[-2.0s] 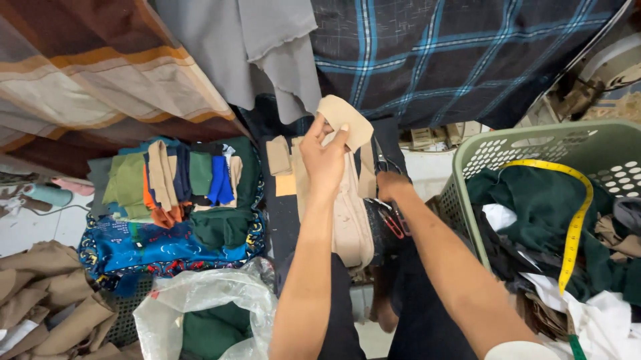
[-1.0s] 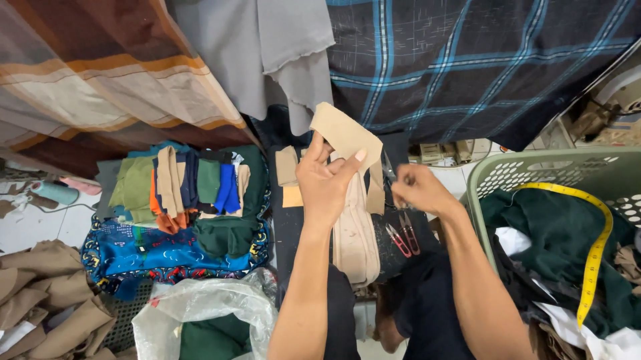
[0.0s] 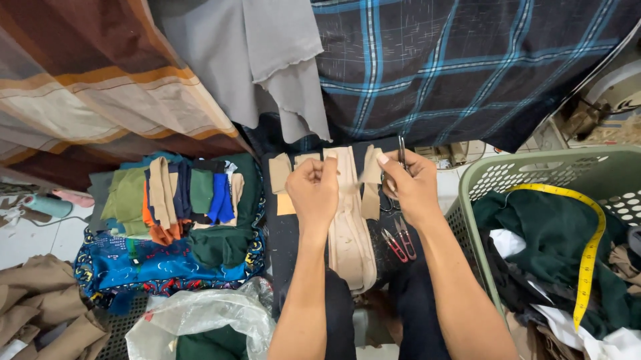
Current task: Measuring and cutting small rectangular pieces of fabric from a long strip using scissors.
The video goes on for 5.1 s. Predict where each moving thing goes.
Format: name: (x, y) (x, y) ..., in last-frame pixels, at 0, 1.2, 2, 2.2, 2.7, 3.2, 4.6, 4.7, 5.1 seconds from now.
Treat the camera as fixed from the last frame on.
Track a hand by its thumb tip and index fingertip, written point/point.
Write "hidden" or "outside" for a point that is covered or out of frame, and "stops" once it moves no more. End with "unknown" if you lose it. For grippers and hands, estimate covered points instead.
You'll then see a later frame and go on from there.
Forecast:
beige fabric strip: (346, 174) (362, 155) (366, 170) (365, 178) (362, 178) (359, 180) (337, 154) (348, 157) (371, 153)
black and silver thread snips: (402, 155) (402, 162) (405, 160) (403, 163) (404, 163) (397, 174) (392, 221) stops
left hand: (331, 160)/(336, 174) (352, 148)/(354, 155) (368, 166)/(365, 166) (365, 175)/(363, 177) (372, 168)/(369, 173) (370, 178)/(367, 180) (335, 160)/(333, 154) (345, 158)/(341, 152) (370, 177)/(368, 178)
right hand: (380, 156)/(378, 159) (377, 175)/(381, 168) (381, 165)/(382, 160) (380, 169)/(381, 166) (381, 166)/(381, 161) (376, 175)/(378, 168) (358, 189)/(358, 204) (371, 151)/(353, 178) (382, 141)/(384, 139)

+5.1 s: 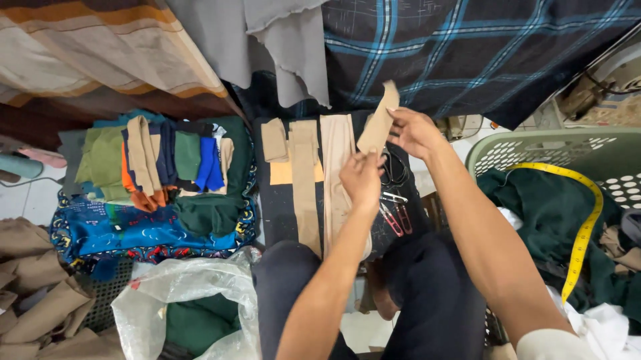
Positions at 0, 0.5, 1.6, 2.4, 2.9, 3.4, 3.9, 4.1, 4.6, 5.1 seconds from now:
beige fabric strip: (378, 124) (371, 150) (372, 156) (381, 125) (347, 131) (318, 134) (373, 145) (372, 162) (376, 145) (377, 150)
beige fabric strip: hidden hidden hidden (383, 130) (352, 137) (319, 137) (374, 147) (374, 162) (378, 145) (379, 150)
left hand: (376, 150)/(373, 151) (374, 186)/(369, 186) (366, 180)/(364, 176) (405, 144)/(392, 137) (384, 135)/(388, 132) (342, 104)/(335, 110) (345, 153)/(346, 163) (369, 152)/(378, 130) (378, 131)/(376, 117) (385, 134)/(380, 119)
right hand: (389, 111)/(391, 109) (376, 124)/(377, 119) (364, 123)/(372, 125) (375, 102)/(378, 93) (385, 67)/(384, 70) (362, 139)/(365, 138) (387, 139)/(386, 137) (382, 148)/(377, 144) (385, 143)/(394, 122) (384, 139)/(389, 122)

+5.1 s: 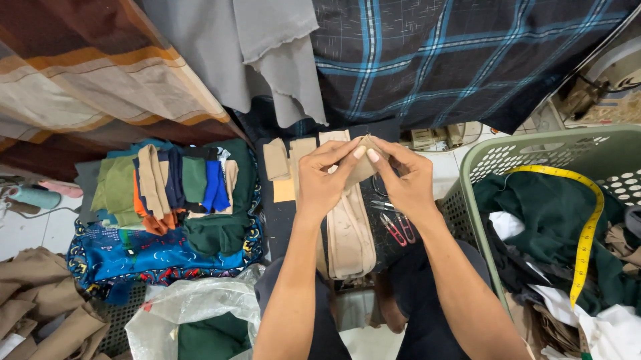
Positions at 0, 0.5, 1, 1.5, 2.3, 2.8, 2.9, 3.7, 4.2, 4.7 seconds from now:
beige fabric strip: (361, 164) (358, 161) (357, 171) (355, 172) (357, 171) (361, 165) (360, 170) (355, 173) (363, 159) (377, 152)
beige fabric strip: (361, 164) (358, 161) (357, 171) (355, 172) (357, 171) (361, 165) (360, 170) (355, 173) (363, 159) (377, 152)
left hand: (365, 150)/(360, 136) (358, 145)/(350, 132) (363, 153)/(357, 144) (365, 153)/(356, 144) (367, 155)/(358, 144) (367, 151)/(365, 136) (367, 153)/(367, 143) (363, 154)/(364, 150) (365, 169)/(364, 166) (363, 192)/(361, 192)
right hand: (367, 154)/(371, 137) (374, 153)/(379, 137) (375, 154)/(380, 135) (375, 156)/(385, 136) (372, 156)/(377, 150) (375, 152)/(378, 147) (375, 153)/(379, 147) (369, 153)/(372, 151) (397, 119)/(397, 122) (420, 109)/(419, 113)

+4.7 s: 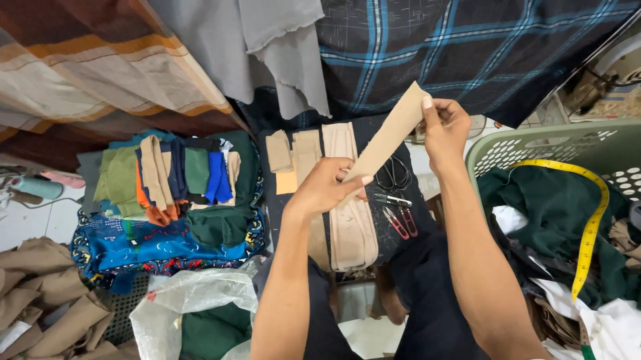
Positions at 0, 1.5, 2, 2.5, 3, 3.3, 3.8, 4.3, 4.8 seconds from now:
beige fabric strip: (383, 143) (356, 161) (350, 156) (355, 165) (354, 165) (352, 162) (360, 152) (361, 169) (351, 158)
beige fabric strip: (383, 143) (357, 160) (349, 156) (354, 165) (354, 165) (352, 162) (359, 152) (359, 169) (348, 158)
left hand: (369, 183)/(367, 183) (362, 146)/(361, 134) (351, 137)/(354, 138) (360, 146)/(362, 151) (359, 149)/(361, 155) (365, 158)/(361, 158) (352, 172)/(351, 180) (355, 177)/(349, 170) (360, 155)/(360, 153)
right hand: (427, 99)/(426, 104) (371, 139)/(370, 138) (367, 150)/(366, 150) (367, 156)/(364, 146) (368, 159)/(367, 153) (374, 151)/(373, 145) (400, 123)/(399, 121) (383, 143)/(380, 140) (364, 145)/(364, 141)

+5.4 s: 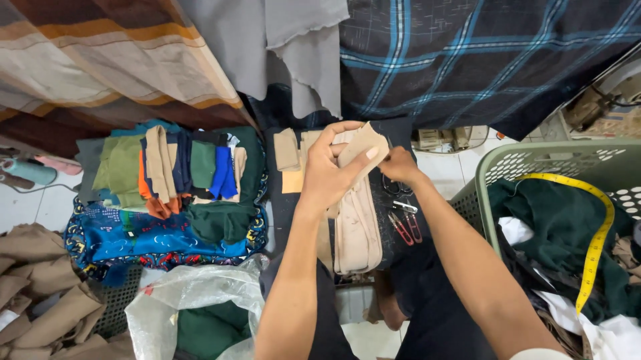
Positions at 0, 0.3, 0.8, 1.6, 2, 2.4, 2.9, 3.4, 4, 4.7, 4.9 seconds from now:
beige fabric strip: (363, 150) (350, 146) (331, 156) (372, 164) (370, 169) (373, 167) (400, 172) (393, 166) (374, 144) (381, 122) (380, 119)
beige fabric strip: (363, 150) (332, 137) (396, 171) (396, 162) (393, 164) (402, 174) stops
black and silver thread snips: (404, 207) (404, 207) (404, 207) (404, 207) (404, 207) (404, 207) (404, 207) (404, 207) (404, 207) (407, 197) (398, 162)
left hand: (375, 153)/(362, 125) (358, 132)/(354, 131) (303, 116)/(299, 115) (337, 165)/(339, 160) (334, 168)/(335, 164) (339, 157)/(333, 154) (402, 165)/(404, 161) (393, 190)/(394, 183) (392, 147)/(392, 131) (403, 137)/(395, 107) (400, 139)/(391, 103)
right hand: (373, 159)/(379, 166) (369, 146)/(363, 149) (365, 191)/(361, 187) (412, 168)/(412, 165) (410, 167)/(411, 167) (404, 158)/(404, 158) (401, 150)/(400, 143) (423, 115)/(423, 110) (392, 201)/(393, 195) (390, 199)/(393, 186) (399, 158)/(404, 153)

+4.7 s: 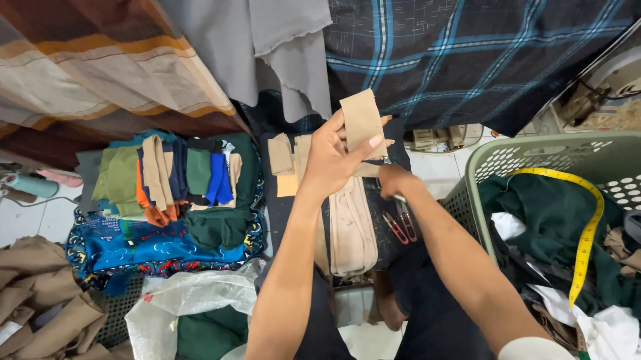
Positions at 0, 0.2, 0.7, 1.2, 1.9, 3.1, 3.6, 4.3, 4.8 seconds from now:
beige fabric strip: (363, 122) (362, 119) (372, 128) (376, 136) (375, 142) (379, 151) (381, 159) (382, 156) (372, 149)
black and silver thread snips: (398, 196) (385, 161) (421, 133) (436, 149) (446, 148) (447, 153) (448, 149) (459, 145) (451, 147)
left hand: (384, 136)/(376, 107) (381, 138)/(372, 104) (393, 147)/(383, 102) (388, 141)/(379, 118) (367, 133)/(361, 148) (389, 154)/(381, 152) (397, 157)/(394, 148) (400, 158)/(395, 142) (390, 144)/(379, 129)
right hand: (384, 199)/(386, 186) (389, 158)/(393, 153) (389, 133)/(389, 130) (396, 149)/(399, 143) (407, 158)/(407, 151) (402, 157)/(406, 152) (407, 152)/(409, 151) (423, 143)/(421, 149) (412, 156)/(412, 159)

